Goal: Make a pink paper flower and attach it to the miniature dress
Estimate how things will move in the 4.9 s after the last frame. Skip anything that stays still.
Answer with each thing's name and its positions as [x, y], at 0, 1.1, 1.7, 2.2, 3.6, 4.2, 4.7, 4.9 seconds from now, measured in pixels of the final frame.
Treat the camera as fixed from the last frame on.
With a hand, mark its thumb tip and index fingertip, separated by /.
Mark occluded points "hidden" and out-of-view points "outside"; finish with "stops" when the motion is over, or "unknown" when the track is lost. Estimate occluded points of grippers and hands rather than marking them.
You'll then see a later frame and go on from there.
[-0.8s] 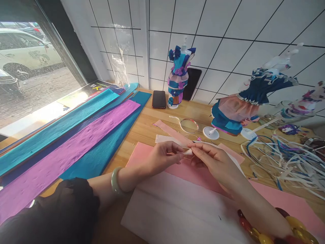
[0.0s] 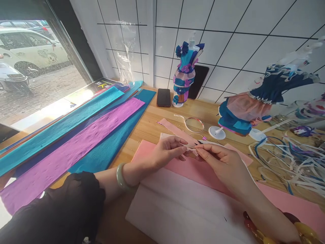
left hand: [190, 148]/[191, 146] [189, 151]/[190, 151] [189, 149]/[189, 144] [188, 151]/[188, 142] [189, 155]/[190, 145] stops
right hand: [200, 150]/[194, 150] [200, 148]/[194, 144] [198, 150]/[193, 148] [193, 153]/[188, 149] [197, 152]/[194, 157] [194, 156]/[192, 159] [194, 155]/[191, 160] [194, 152]/[190, 158]

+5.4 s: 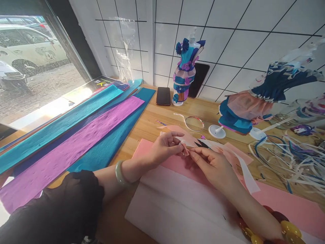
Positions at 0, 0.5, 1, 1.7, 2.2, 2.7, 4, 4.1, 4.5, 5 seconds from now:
pink pleated paper flower: [185, 150] [188, 152] [188, 152] [189, 155] [191, 156] [189, 158] [187, 154] [187, 153] stops
left hand: [187, 147]/[185, 136] [189, 149]/[187, 139] [190, 156]/[189, 139] [191, 163]/[191, 140] [193, 163]/[196, 145] [193, 156]/[189, 157] [190, 151]/[187, 154] [189, 149]/[186, 153] [189, 146]/[186, 151] [192, 149]/[187, 152]
right hand: [191, 152]/[183, 152] [194, 150]/[190, 157] [196, 151]/[190, 156] [194, 150]/[190, 156] [192, 150]/[190, 158] [191, 152]/[188, 157] [192, 151]/[191, 157] [192, 152]/[191, 157] [193, 151]/[191, 156] [194, 149]/[190, 151]

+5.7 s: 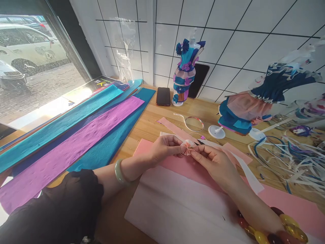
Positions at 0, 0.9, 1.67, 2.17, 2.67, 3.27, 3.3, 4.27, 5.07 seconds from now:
pink pleated paper flower: [187, 148] [189, 151] [188, 155] [183, 145] [185, 146] [187, 152] [188, 153] [187, 152] [190, 151]
left hand: [189, 146]/[186, 151] [190, 151]/[189, 150] [192, 156]/[190, 158] [187, 143]/[182, 141] [186, 144]/[183, 138] [190, 150]/[188, 142] [189, 149]/[188, 141] [190, 153]/[187, 139] [188, 148]/[187, 135]
right hand: [192, 150]/[189, 155] [195, 149]/[195, 143] [200, 146]/[200, 140] unknown

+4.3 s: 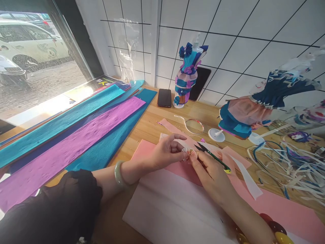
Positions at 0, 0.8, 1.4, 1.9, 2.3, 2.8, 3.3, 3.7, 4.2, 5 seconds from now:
pink pleated paper flower: [187, 154] [190, 154] [188, 152] [187, 154] [188, 153] [188, 155] [187, 152] [189, 155] [203, 149] [267, 132]
left hand: [190, 155]/[188, 141] [189, 150]/[188, 137] [187, 148]/[185, 136] [190, 155]/[187, 138] [188, 153]/[186, 136] [191, 157]/[189, 138] [189, 154]/[186, 135] [190, 155]/[188, 136] [203, 152]/[196, 131] [274, 139]/[255, 110]
right hand: [191, 155]/[192, 166] [192, 154]/[194, 166] [195, 150]/[194, 163] [192, 152]/[191, 163] [195, 150]/[193, 163] [191, 151]/[189, 162] [194, 150]/[189, 160] [193, 151]/[191, 162] [211, 150]/[206, 160] [288, 136]/[260, 142]

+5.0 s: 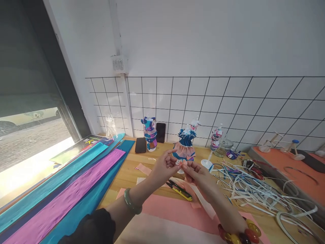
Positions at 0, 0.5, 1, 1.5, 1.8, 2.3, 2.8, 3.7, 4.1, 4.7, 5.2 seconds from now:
pink pleated paper flower: [181, 163] [190, 148] [187, 143] [187, 143] [186, 142] [186, 143] [187, 141] [186, 143] stops
left hand: [183, 166]/[177, 151] [179, 145]/[177, 144] [183, 142]/[183, 141] [184, 140]/[183, 142] [184, 140]/[183, 142] [184, 140]/[183, 142] [186, 142]/[183, 141] [181, 136]/[183, 139] [185, 142]/[183, 140] [185, 144]/[182, 140] [183, 142]/[181, 139]
right hand: [184, 164]/[182, 169] [194, 149]/[193, 150] [192, 143]/[191, 142] [192, 142]/[190, 142] [191, 142]/[190, 142] [191, 142]/[190, 142] [190, 142]/[190, 143] [191, 143]/[190, 144] [190, 143]/[189, 144] [189, 144]/[188, 144] [188, 144]/[185, 144]

